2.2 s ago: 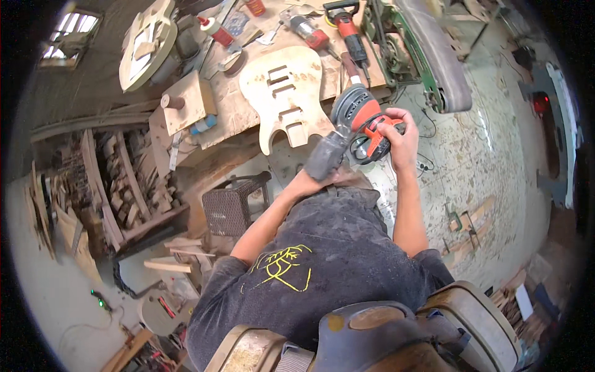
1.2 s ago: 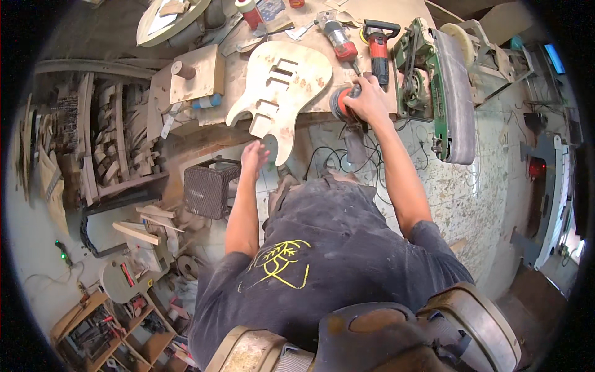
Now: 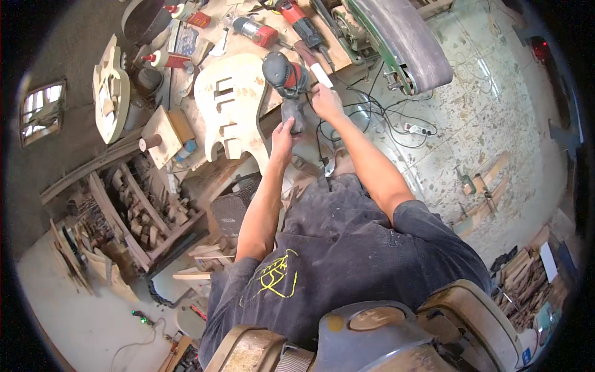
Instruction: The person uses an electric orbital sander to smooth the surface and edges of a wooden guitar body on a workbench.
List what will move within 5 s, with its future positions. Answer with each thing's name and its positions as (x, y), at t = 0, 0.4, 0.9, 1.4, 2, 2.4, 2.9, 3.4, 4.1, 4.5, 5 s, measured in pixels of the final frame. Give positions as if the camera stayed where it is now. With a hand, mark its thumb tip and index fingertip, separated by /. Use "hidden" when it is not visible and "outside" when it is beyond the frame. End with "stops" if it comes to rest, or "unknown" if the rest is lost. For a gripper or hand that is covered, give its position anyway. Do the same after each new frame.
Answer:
black sander power cord with plug: (328, 167) (328, 167) (328, 167) (306, 154) (298, 156) (290, 159) (322, 198) (352, 231) (440, 274) (441, 268) (426, 228)
brown and white sanding stick: (312, 62) (302, 53) (314, 64) stops
left hand: (294, 117)/(297, 119) (295, 120)/(286, 123) (301, 115)/(305, 118) (277, 107)/(293, 106) (269, 71)/(281, 67) (317, 137)/(331, 132) (315, 137)/(329, 130) (266, 156)/(280, 146) (368, 186)/(359, 164) (429, 232)/(424, 224) (368, 207)/(364, 208)
right hand: (315, 96)/(313, 88) (304, 78)/(302, 64) (313, 106)/(316, 102) (293, 124)/(295, 103) (278, 92)/(266, 66) (278, 94)/(277, 67) (354, 177)/(356, 183) (440, 209)/(442, 207) (474, 241)/(478, 234) (473, 217)/(463, 208) (492, 200)/(482, 189)

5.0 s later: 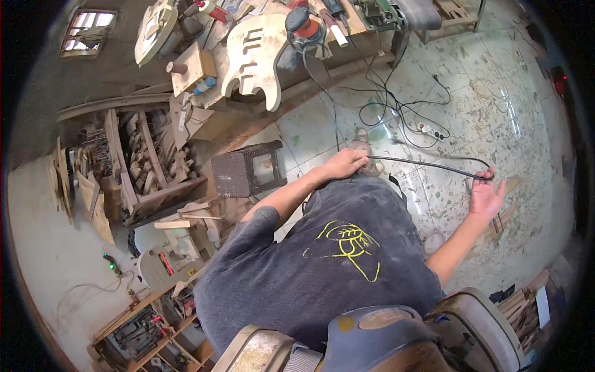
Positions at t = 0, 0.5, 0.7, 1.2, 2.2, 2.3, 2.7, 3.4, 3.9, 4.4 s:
black sander power cord with plug: (428, 165) (456, 174) (462, 198) (450, 124) (404, 123) (404, 123) (403, 121) (381, 103) stops
left hand: (367, 160)/(363, 164) (344, 134)/(340, 137) (338, 125)/(331, 130) (365, 145)/(360, 138) (378, 158)/(369, 149) (378, 158)/(369, 148) (374, 160)/(367, 149) (388, 169)/(377, 161) (371, 151)/(368, 147) (244, 111)/(247, 114)
right hand: (502, 179)/(490, 166) (532, 247)/(527, 242) (528, 267)/(527, 266) (460, 155)/(456, 158) (428, 139)/(428, 140) (427, 139)/(427, 139) (426, 139)/(427, 139) (431, 167)/(436, 165) (454, 166)/(460, 175) (338, 52)/(356, 50)

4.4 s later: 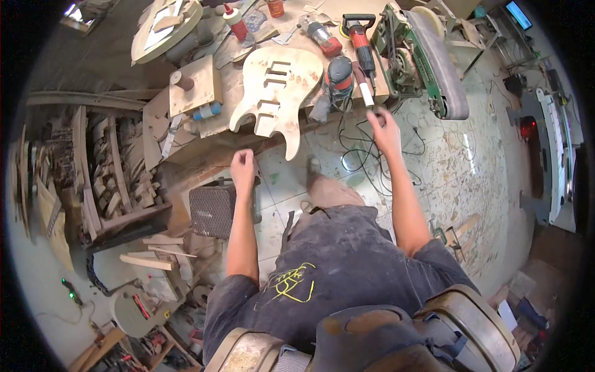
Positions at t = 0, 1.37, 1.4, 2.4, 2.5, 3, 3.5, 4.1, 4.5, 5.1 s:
orange and black orbital sander: (339, 75) (299, 115) (299, 115) (317, 74) (320, 68) (298, 106) (322, 68) (327, 63) (310, 61) (300, 71)
wooden guitar body with routed cavities: (276, 88) (286, 92) (286, 92) (286, 90) (286, 89) (285, 90) (283, 89) (285, 87) (285, 87) (292, 89)
left hand: (252, 150)/(252, 152) (260, 78)/(248, 79) stops
right hand: (370, 115)/(380, 112) (302, 127)/(318, 104) (301, 127)/(317, 105) (318, 79)/(335, 63) (323, 73)/(339, 57) (301, 117)/(311, 97) (327, 72)/(342, 54) (329, 62)/(346, 48) (313, 64)/(326, 47) (297, 76)/(303, 57)

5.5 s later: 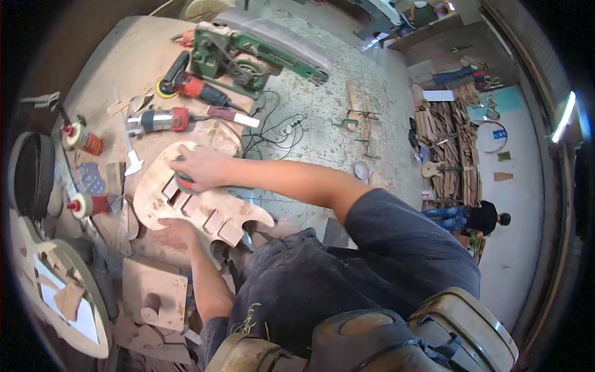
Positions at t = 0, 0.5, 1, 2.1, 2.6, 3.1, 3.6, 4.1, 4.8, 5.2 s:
orange and black orbital sander: (187, 177) (197, 177) (202, 191) (192, 222) (208, 198) (156, 184) (176, 233) (185, 155) (157, 173) (208, 192)
left hand: (159, 218)/(153, 233) (163, 213)/(154, 227) (162, 215)/(153, 229) (212, 247)/(194, 246) (217, 247)/(196, 246) stops
right hand: (191, 181)/(173, 163) (204, 183)/(186, 164) (213, 192)/(195, 172) (206, 225)/(181, 209) (217, 201)/(198, 178) (155, 184)/(133, 164) (187, 230)/(160, 224) (182, 152)/(171, 123) (157, 171)/(140, 148) (219, 192)/(200, 175)

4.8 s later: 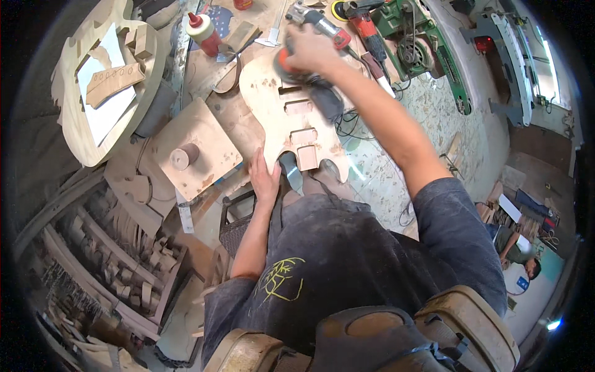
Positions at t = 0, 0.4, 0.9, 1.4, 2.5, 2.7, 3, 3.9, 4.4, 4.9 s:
orange and black orbital sander: (290, 61) (323, 110) (328, 65) (339, 127) (348, 87) (345, 84) (346, 76) (339, 111) (340, 100) (346, 134)
left hand: (277, 163)/(260, 148) (276, 163)/(260, 148) (275, 162)/(260, 147) (276, 116)/(243, 110) (283, 110)/(239, 107) stops
right hand: (293, 60)/(292, 32) (331, 118)/(329, 93) (331, 66)/(335, 41) (346, 135)/(347, 112) (354, 92)/(361, 68) (350, 90)/(356, 66) (350, 81)/(355, 57) (344, 122)/(349, 96) (347, 108)/(352, 83) (351, 143)/(355, 118)

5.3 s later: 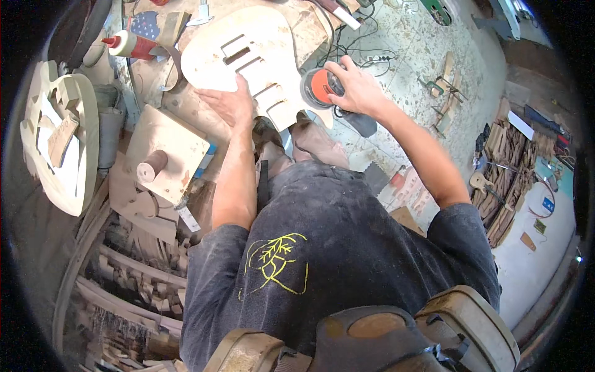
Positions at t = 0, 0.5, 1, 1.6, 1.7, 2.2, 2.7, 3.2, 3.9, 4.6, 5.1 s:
orange and black orbital sander: (323, 86) (327, 84) (331, 93) (340, 106) (342, 113) (342, 103) (329, 91) (320, 88) (351, 115) (302, 57) (293, 66)
right hand: (333, 92)/(326, 64) (334, 93)/(330, 65) (341, 100)/(334, 74) (351, 115)/(346, 90) (352, 119)/(346, 95) (353, 114)/(346, 90) (339, 97)/(330, 70) (330, 92)/(319, 65) (360, 122)/(353, 97) (312, 60)/(301, 32) (306, 65)/(290, 41)

